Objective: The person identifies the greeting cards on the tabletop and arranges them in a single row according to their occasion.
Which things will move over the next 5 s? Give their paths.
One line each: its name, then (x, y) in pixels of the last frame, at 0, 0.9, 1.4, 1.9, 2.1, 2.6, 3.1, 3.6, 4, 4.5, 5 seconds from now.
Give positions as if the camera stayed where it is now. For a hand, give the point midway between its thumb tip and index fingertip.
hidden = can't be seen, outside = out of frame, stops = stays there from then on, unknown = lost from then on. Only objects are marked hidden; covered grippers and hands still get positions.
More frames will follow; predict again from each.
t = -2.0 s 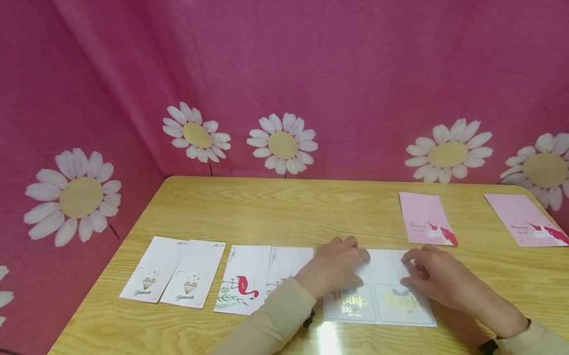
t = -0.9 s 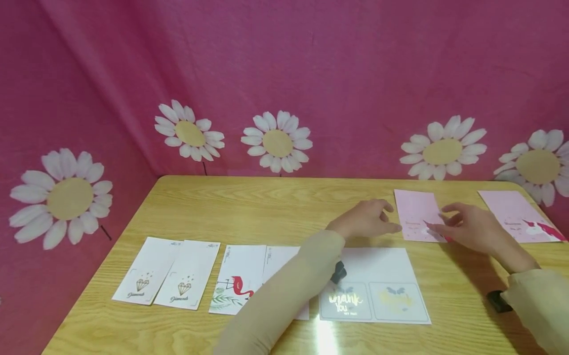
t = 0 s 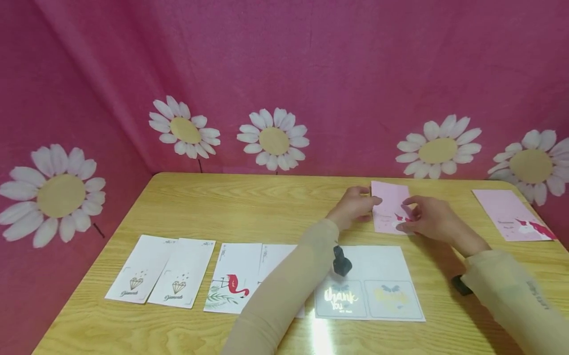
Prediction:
pink unicorn greeting card: (392, 208) (399, 202) (419, 202) (440, 219) (448, 229) (462, 252) (457, 272) (454, 279) (450, 280) stops
left hand: (377, 196) (384, 196) (398, 198) (415, 210) (417, 210) (422, 223) (419, 241) (414, 247) stops
right hand: (398, 215) (403, 208) (431, 196) (449, 207) (456, 215) (470, 234) (467, 250) (461, 257) (456, 258) (453, 261) (454, 263)

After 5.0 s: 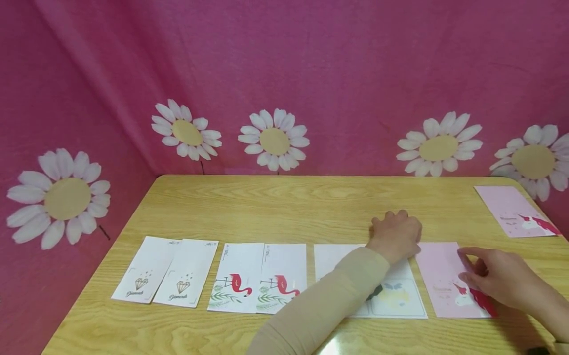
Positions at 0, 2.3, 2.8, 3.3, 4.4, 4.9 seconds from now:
pink unicorn greeting card: (514, 211) (500, 218) hidden hidden (512, 260) (517, 270)
left hand: (415, 245) (412, 238) (418, 237) (440, 229) (471, 258) (461, 259)
right hand: (456, 261) (503, 214) unknown

